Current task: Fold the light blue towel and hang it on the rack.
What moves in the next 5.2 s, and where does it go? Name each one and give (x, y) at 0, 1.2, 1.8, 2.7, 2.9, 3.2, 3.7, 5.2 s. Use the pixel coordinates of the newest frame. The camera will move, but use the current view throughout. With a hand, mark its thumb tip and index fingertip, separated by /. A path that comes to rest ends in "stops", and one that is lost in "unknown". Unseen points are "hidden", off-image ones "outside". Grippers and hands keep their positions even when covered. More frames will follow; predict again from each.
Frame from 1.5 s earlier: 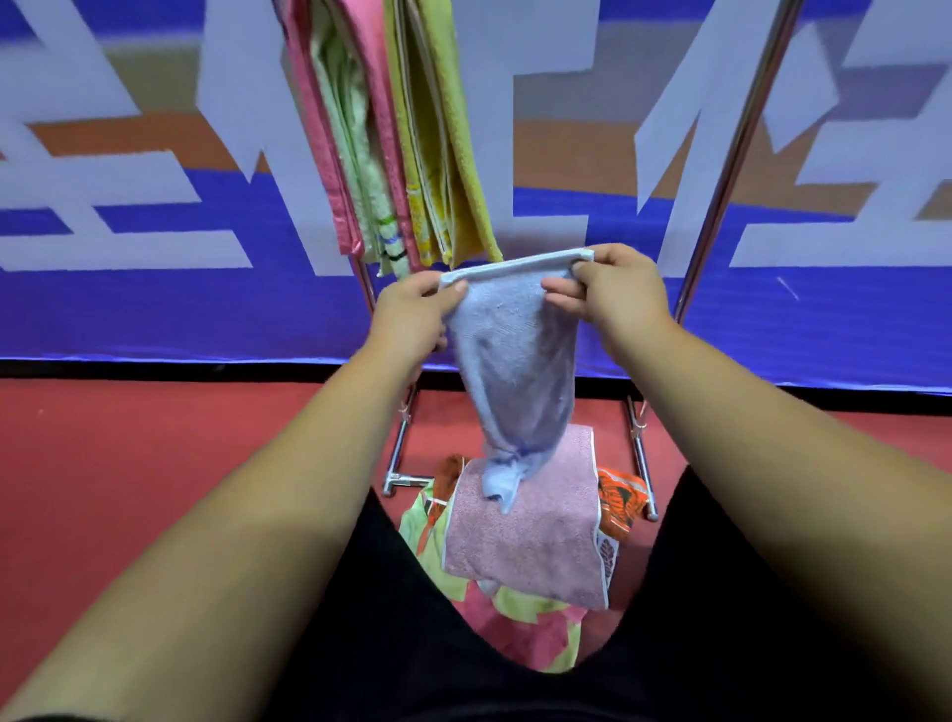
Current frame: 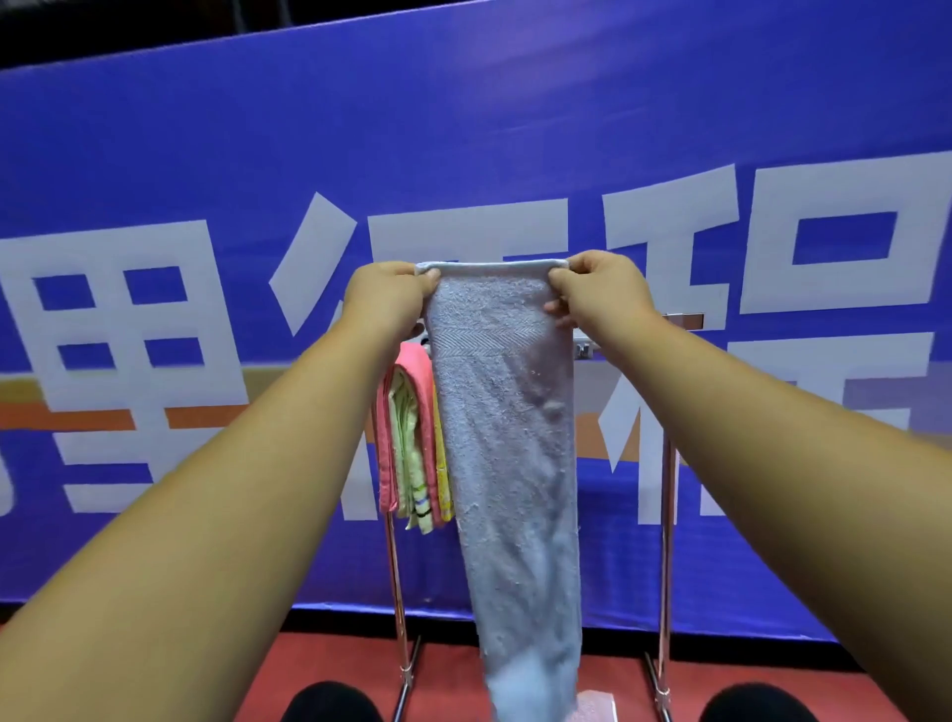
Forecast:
light blue towel: (513, 484) (502, 523) (512, 534) (519, 515) (528, 511) (526, 493) (492, 483) (464, 465)
left hand: (437, 273)/(440, 284) (459, 331)/(457, 336) (495, 322)/(503, 325) (517, 372)/(514, 371) (525, 356)/(529, 355) (517, 323)/(512, 324) (474, 331)/(475, 350) (490, 406)/(497, 419)
right hand: (561, 276)/(557, 286) (508, 328)/(512, 335) (497, 320)/(487, 324) (537, 300)/(525, 304) (555, 305)/(540, 306) (558, 337)/(499, 402) (485, 434)/(471, 430) (514, 414)/(488, 405)

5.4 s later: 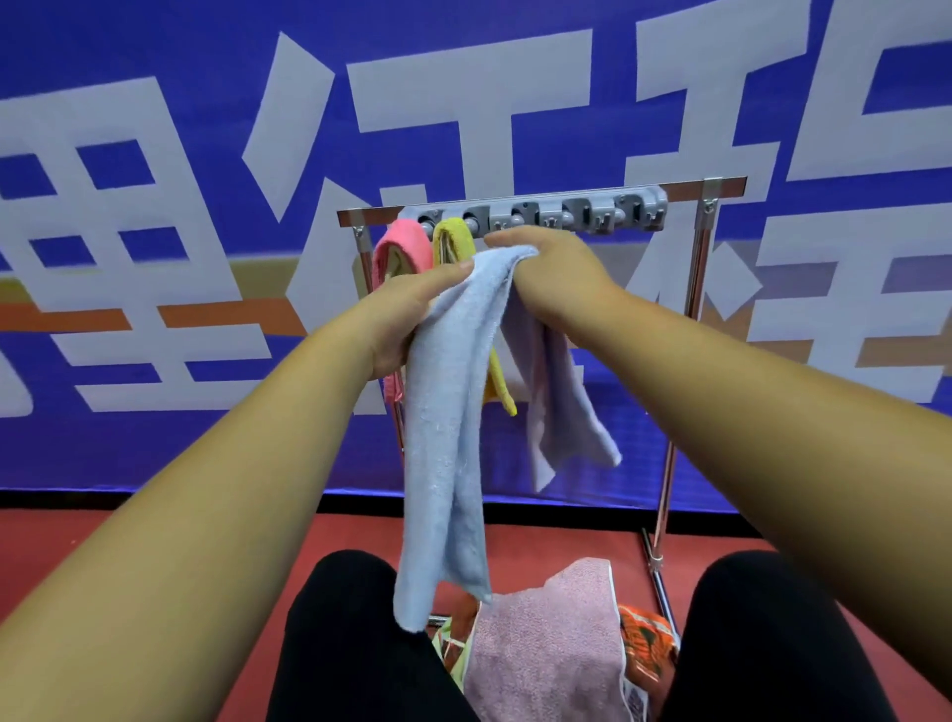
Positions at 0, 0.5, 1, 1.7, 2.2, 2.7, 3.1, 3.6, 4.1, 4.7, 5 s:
light blue towel: (464, 320) (534, 348) (528, 280) (501, 268) (458, 217) (451, 193) (456, 225) stops
left hand: (481, 266)/(482, 289) (521, 318)/(505, 332) (482, 313)/(485, 325) (447, 259)/(451, 275) (407, 210)/(409, 211) (403, 190)/(403, 180) (414, 240)/(426, 236) (438, 287)/(435, 285) (433, 323)/(441, 315) (455, 356)/(456, 355) (464, 395)/(462, 387)
right hand: (506, 266)/(487, 241) (531, 245)/(519, 250) (589, 262)/(567, 258) (543, 287)/(542, 298) (509, 224)/(504, 227) (497, 204)/(492, 196) (500, 248)/(488, 244) (477, 320)/(490, 312) (476, 323)/(482, 326) (474, 337)/(487, 339) (479, 376)/(484, 364)

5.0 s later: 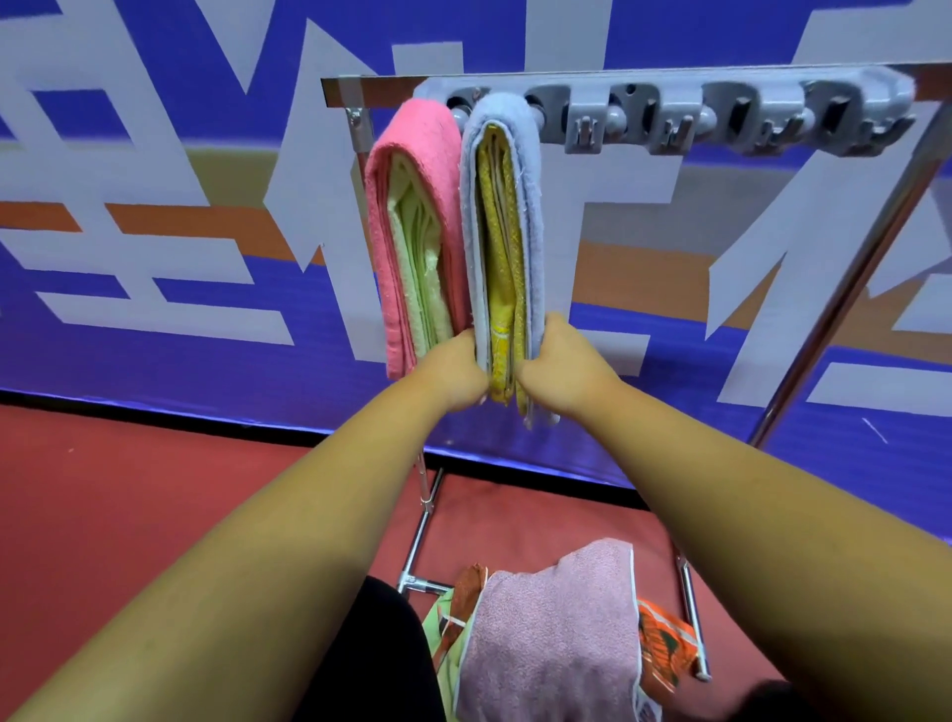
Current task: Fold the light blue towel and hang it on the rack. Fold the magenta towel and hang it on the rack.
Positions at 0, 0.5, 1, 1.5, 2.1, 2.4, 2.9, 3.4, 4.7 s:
light blue towel: (503, 119) (554, 410) stops
magenta towel with leaf-pattern border: (550, 637) (550, 637) (550, 637) (559, 613) (568, 612) (569, 604) (579, 565) (540, 597) (574, 547)
left hand: (494, 386)/(492, 371) (493, 471)/(487, 442) (516, 584)/(515, 595) (493, 679)/(475, 661) (523, 634)/(511, 640) (549, 574)/(542, 579) (549, 527)/(542, 522) (560, 497)/(561, 494) (502, 445)/(530, 484)
right hand: (519, 366)/(528, 346) (555, 445)/(547, 445) (557, 571)/(553, 584) (561, 657)/(566, 668) (546, 692)/(547, 663) (547, 619)/(547, 622) (592, 524)/(582, 509) (561, 533)/(552, 500) (655, 460)/(653, 474)

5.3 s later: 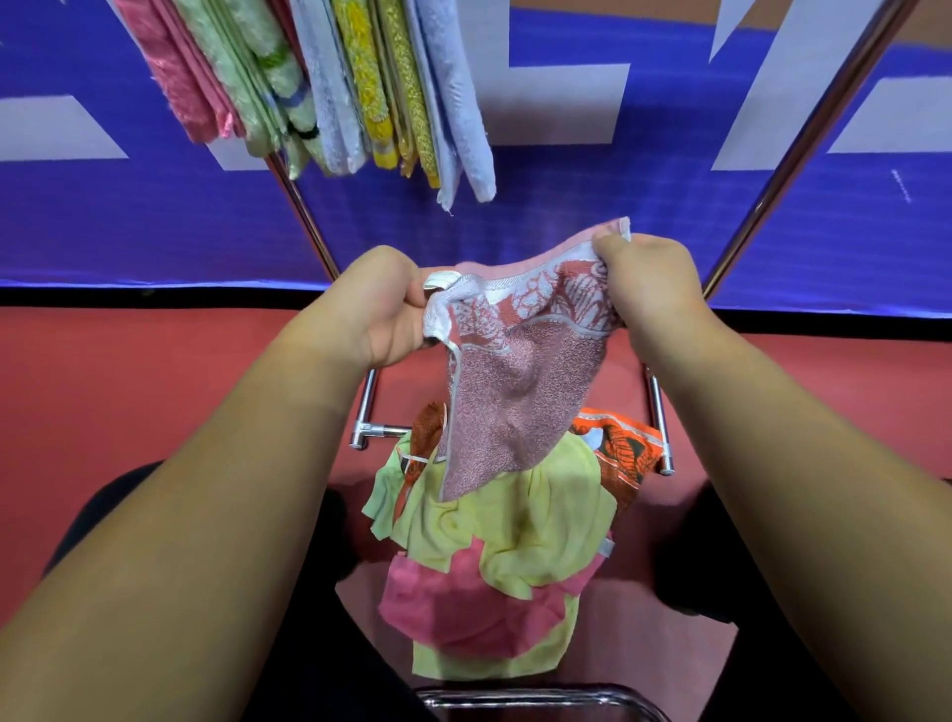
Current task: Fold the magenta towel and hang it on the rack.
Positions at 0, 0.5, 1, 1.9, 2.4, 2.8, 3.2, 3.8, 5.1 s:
magenta towel with leaf-pattern border: (518, 365) (509, 370) (495, 406) (495, 408) (497, 408) (485, 412) (489, 411) (535, 312) hidden
left hand: (426, 309)/(485, 289) (455, 309)/(446, 303) (468, 320)/(466, 318) (483, 311)/(487, 304) (460, 303)/(476, 290) (462, 337)/(472, 322) (420, 300)/(415, 293) unknown
right hand: (601, 238)/(600, 259) (572, 244)/(568, 276) (500, 320)/(493, 338) (496, 339)/(473, 320) (502, 328)/(488, 340) (495, 317)/(478, 327) (554, 272)/(528, 272) unknown

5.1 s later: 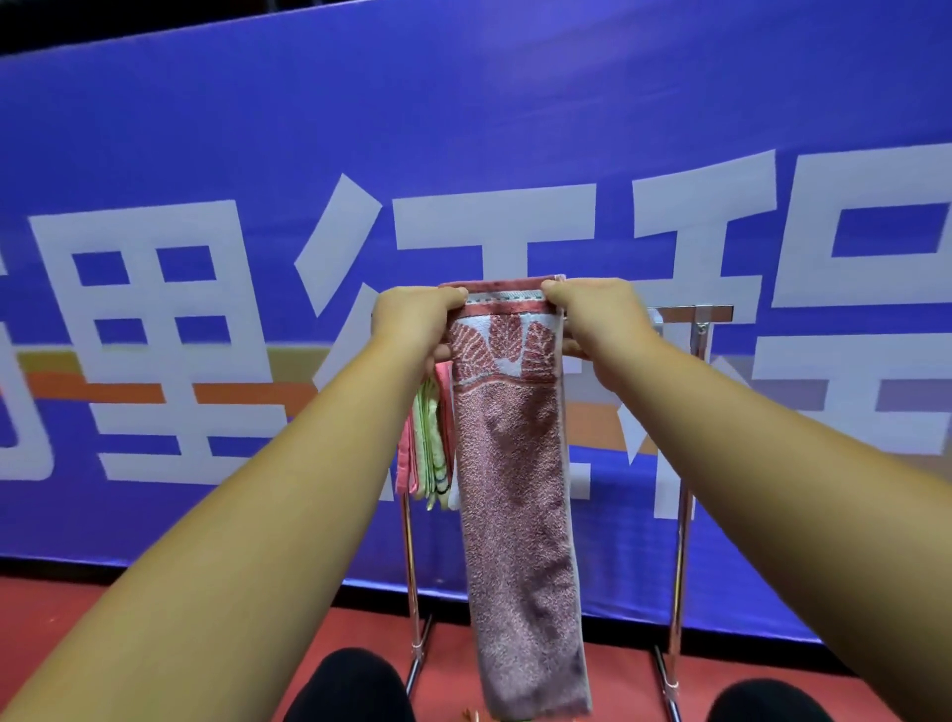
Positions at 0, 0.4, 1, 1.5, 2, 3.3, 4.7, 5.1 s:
magenta towel with leaf-pattern border: (516, 499) (520, 516) (518, 514) (519, 512) (512, 507) (526, 492) (533, 605) (554, 588)
left hand: (467, 296)/(462, 305) (498, 310)/(501, 319) (512, 288)/(496, 284) (508, 303)/(481, 278) (512, 297)/(503, 300) (533, 348)/(528, 350) (522, 539)/(534, 553) (517, 597)/(537, 555)
right hand: (545, 293)/(544, 311) (517, 296)/(501, 305) (518, 291)/(500, 294) (546, 294)/(521, 310) (525, 290)/(504, 310) (515, 449)/(506, 461) (536, 562)/(523, 570) (576, 565)/(555, 565)

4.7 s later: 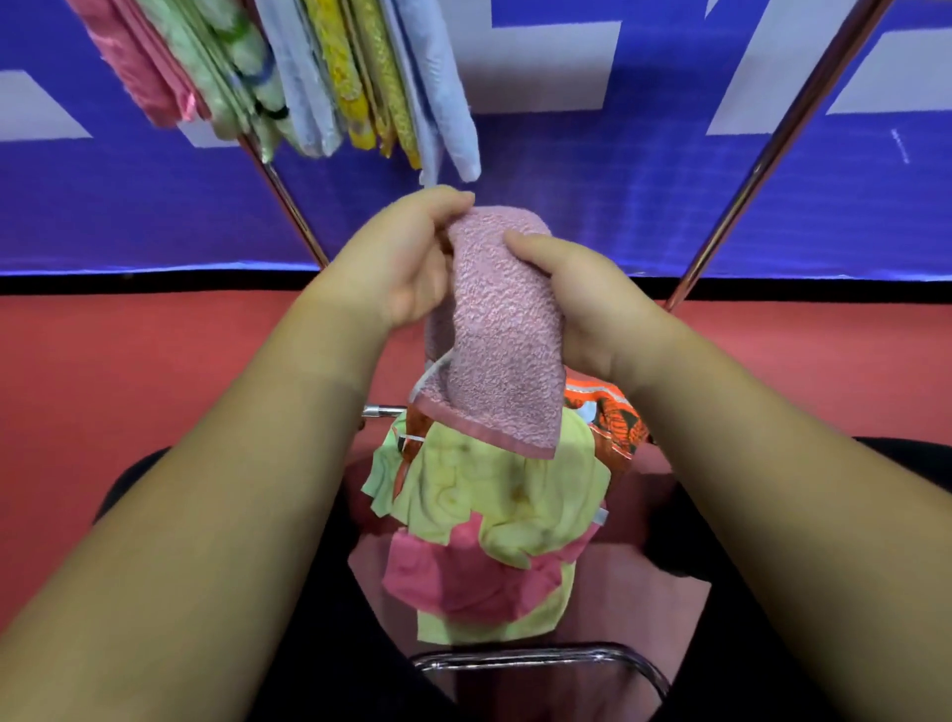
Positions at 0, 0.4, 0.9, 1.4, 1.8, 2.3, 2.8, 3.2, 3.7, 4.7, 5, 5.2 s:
magenta towel with leaf-pattern border: (500, 320) (537, 285) (570, 245) (554, 244) (542, 251) (509, 263) (513, 257) (532, 243) (496, 204) hidden hidden hidden
left hand: (477, 209)/(502, 230) (470, 323)/(509, 238) (477, 269)/(507, 219) (420, 236)/(466, 215) (408, 243)/(444, 243) (501, 294)/(500, 233) (474, 273)/(485, 251) (509, 249)/(525, 197) (431, 207)/(443, 184) unknown
right hand: (507, 249)/(482, 263) (581, 244)/(540, 246) (619, 238)/(592, 224) (601, 238)/(598, 235) (614, 245)/(645, 232) (533, 304)/(486, 244) (535, 299)/(548, 215) (563, 294)/(561, 301) (564, 237)/(544, 209) unknown

